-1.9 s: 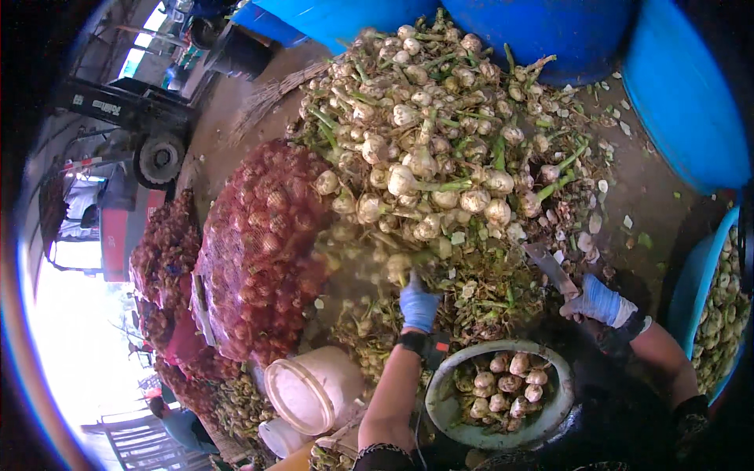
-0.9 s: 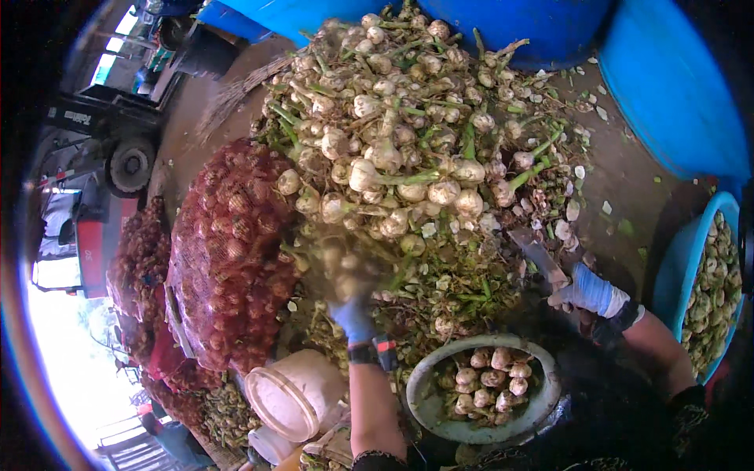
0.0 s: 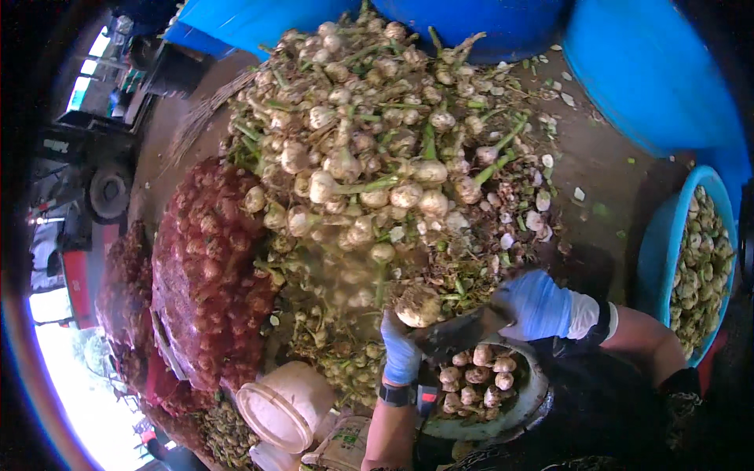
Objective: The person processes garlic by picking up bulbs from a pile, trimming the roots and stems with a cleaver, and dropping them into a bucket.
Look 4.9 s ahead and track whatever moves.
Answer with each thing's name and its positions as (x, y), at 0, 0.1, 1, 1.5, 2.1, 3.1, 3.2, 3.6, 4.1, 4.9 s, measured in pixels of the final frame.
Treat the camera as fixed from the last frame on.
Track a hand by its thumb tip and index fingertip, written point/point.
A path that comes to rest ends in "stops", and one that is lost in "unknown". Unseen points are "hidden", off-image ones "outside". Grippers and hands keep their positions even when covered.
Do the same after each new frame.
metal cleaver: (454, 334) (452, 342) (506, 264) (479, 345) (515, 233) (488, 278) (487, 278) (465, 307) (464, 333) (527, 229)
garlic bulb with thick green stem: (417, 309) (431, 308) (470, 318) (489, 323) (443, 285) (454, 381) (454, 381) (454, 381) hidden hidden
white garlic bulb with stem: hidden hidden hidden hidden hidden hidden hidden (412, 280) (466, 309) (464, 315)
left hand: (422, 308)/(413, 288) (417, 305)/(428, 287) (486, 343)/(471, 305) (487, 336)/(494, 319) (410, 297)/(423, 267) (398, 275)/(388, 261) (386, 265)/(378, 254) (407, 290)/(402, 269) (463, 312)/(473, 305) (441, 305)/(457, 280)
right hand: (498, 326)/(499, 304) (498, 332)/(497, 307) (530, 279)/(536, 269) (517, 324)/(521, 301) (517, 304)/(524, 294) (522, 307)/(531, 297) (523, 307)/(532, 298) (512, 305)/(516, 288) (505, 322)/(507, 303) (529, 294)/(533, 284)

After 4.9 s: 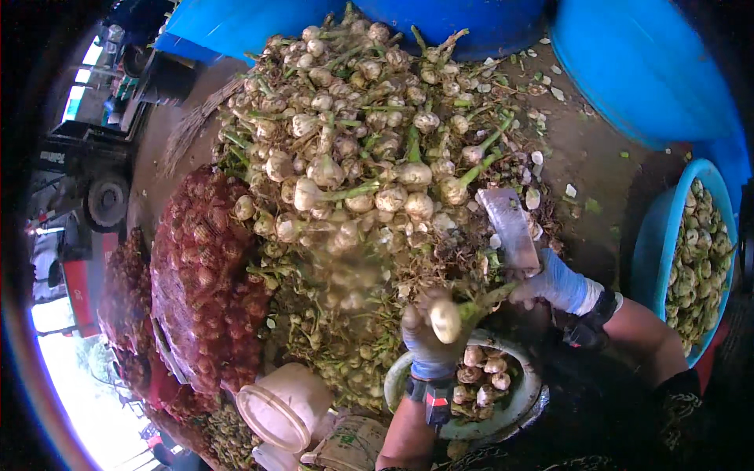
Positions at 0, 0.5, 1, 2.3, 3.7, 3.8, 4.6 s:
metal cleaver: (510, 230) (485, 312) (475, 282) (476, 283) (479, 271) stops
white garlic bulb with stem: (445, 319) (439, 347) hidden hidden hidden hidden hidden
left hand: (421, 310)/(438, 284) (448, 347)/(457, 330) (377, 279)/(368, 254) (397, 334)/(430, 302) (417, 329)/(403, 313) (416, 328)/(401, 312) (302, 329)/(320, 323)
right hand: (513, 296)/(518, 286) (517, 319)/(522, 306) (510, 312)/(515, 304) (517, 290)/(520, 280) (506, 303)/(516, 293) stops

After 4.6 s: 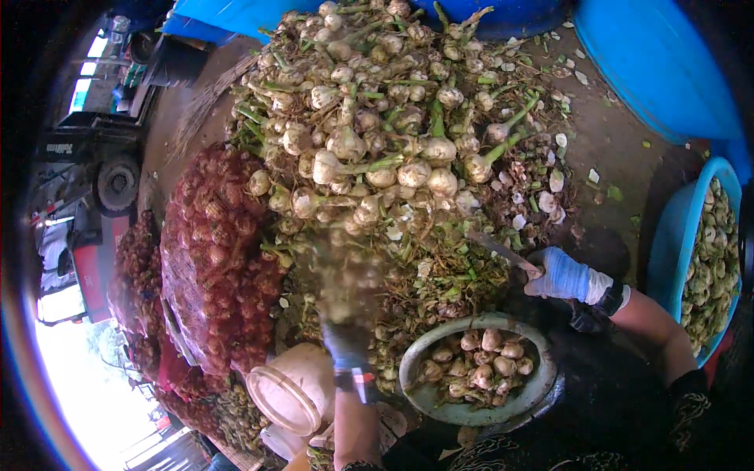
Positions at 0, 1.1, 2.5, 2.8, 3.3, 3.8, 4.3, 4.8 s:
metal cleaver: (500, 250) (503, 247) (463, 337) (504, 269) (484, 338) (496, 252) (475, 274) (507, 261)
garlic bulb with thin stem: hidden hidden (468, 313) (483, 339) (483, 328) (501, 327) (460, 311) hidden
left hand: (320, 306)/(339, 300) (308, 314)/(312, 306) (470, 309)/(472, 300) (505, 353)/(494, 318) (496, 341)/(507, 328) (522, 322)/(513, 286) (473, 296)/(476, 296) (417, 283)/(405, 265)
right hand: (526, 288)/(540, 280) (530, 287)/(534, 278) (516, 327)/(514, 300) (540, 277)/(543, 267) (530, 313)/(528, 294) (512, 302)/(518, 280) (509, 302)/(514, 281) (535, 293)/(541, 275)

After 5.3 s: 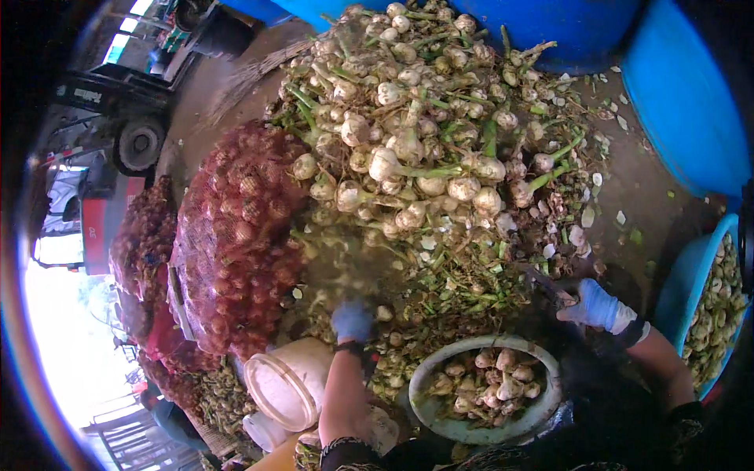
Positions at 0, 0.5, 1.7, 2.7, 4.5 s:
metal cleaver: (544, 283) (531, 279) (533, 288) (471, 341) (507, 296)
garlic bulb with dry stem: hidden hidden (381, 280) (475, 316) (471, 351)
left hand: (367, 312)/(356, 301) (381, 255)/(357, 239) (388, 286)/(373, 268) (477, 330)/(482, 310) (471, 360)/(476, 332)
right hand: (557, 313)/(567, 305) (549, 312)/(560, 305) (543, 312)/(556, 299) (511, 340)/(515, 311) (531, 333)/(544, 325)

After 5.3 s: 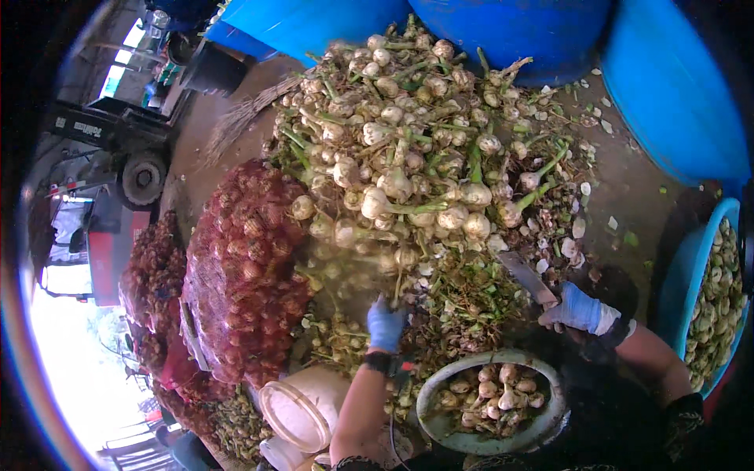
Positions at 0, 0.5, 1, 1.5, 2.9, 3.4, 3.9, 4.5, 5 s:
metal cleaver: (525, 278) (523, 274) (482, 332) (481, 359) (528, 319) (531, 297) (487, 351) (531, 294) (549, 261)
brownish garlic bulb: hidden hidden (447, 303) (488, 333) (501, 386) hidden hidden hidden hidden
round white garlic bulb: hidden hidden hidden hidden hidden hidden (481, 320) (505, 365) (501, 338)
left hand: (410, 305)/(394, 291) (378, 231)/(354, 223) (448, 303)/(450, 288) (477, 331)/(498, 323) (484, 379)/(493, 344) (441, 291)/(439, 258) (445, 297)/(507, 302) (514, 392)/(511, 338) (478, 326)/(506, 304)
right hand: (544, 318)/(551, 312) (539, 317)/(546, 312) (520, 333)/(527, 317) (530, 353)/(531, 327) (547, 331)/(558, 320) (546, 324)/(555, 315) (528, 350)/(536, 324) (559, 308)/(565, 301) (548, 321)/(555, 316)

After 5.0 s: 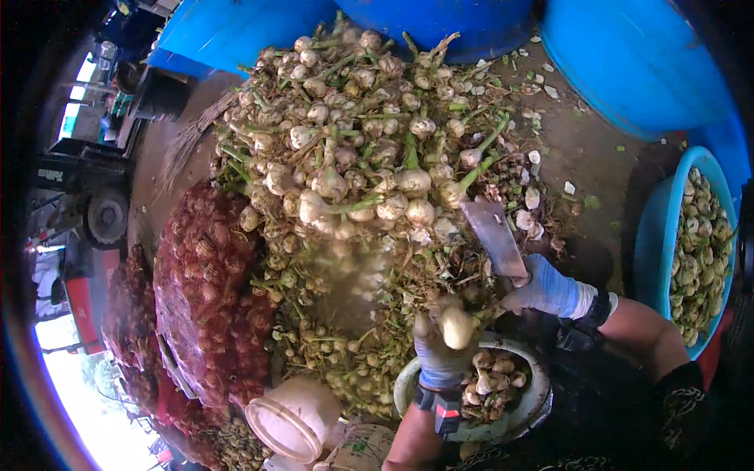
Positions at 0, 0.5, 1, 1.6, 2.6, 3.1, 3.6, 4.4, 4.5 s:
metal cleaver: (495, 239) (480, 260) (482, 276) (477, 274) (439, 320) (443, 350) (499, 263) (487, 303) (488, 308)
round white garlic bulb: (456, 327) (455, 327) (432, 406) (432, 406) (432, 406) hidden hidden hidden hidden
garlic bulb with pale stem: hidden hidden hidden (368, 287) (386, 301) (444, 322) (450, 332) (428, 339) (424, 344)
left hand: (427, 319)/(455, 290) (467, 320)/(466, 310) (386, 281)/(360, 259) (374, 291)/(360, 272) (401, 308)/(381, 287) (426, 309)/(453, 306) (437, 352)/(452, 313) (423, 343)/(425, 316) (418, 353)/(419, 319)
right hand: (505, 302)/(512, 295) (500, 305)/(507, 292) (511, 308)/(523, 300) (503, 303)/(511, 289) (486, 314)/(491, 296) (486, 341)/(485, 310) (525, 275)/(532, 269) (508, 314)/(515, 299) (513, 318)/(520, 301)

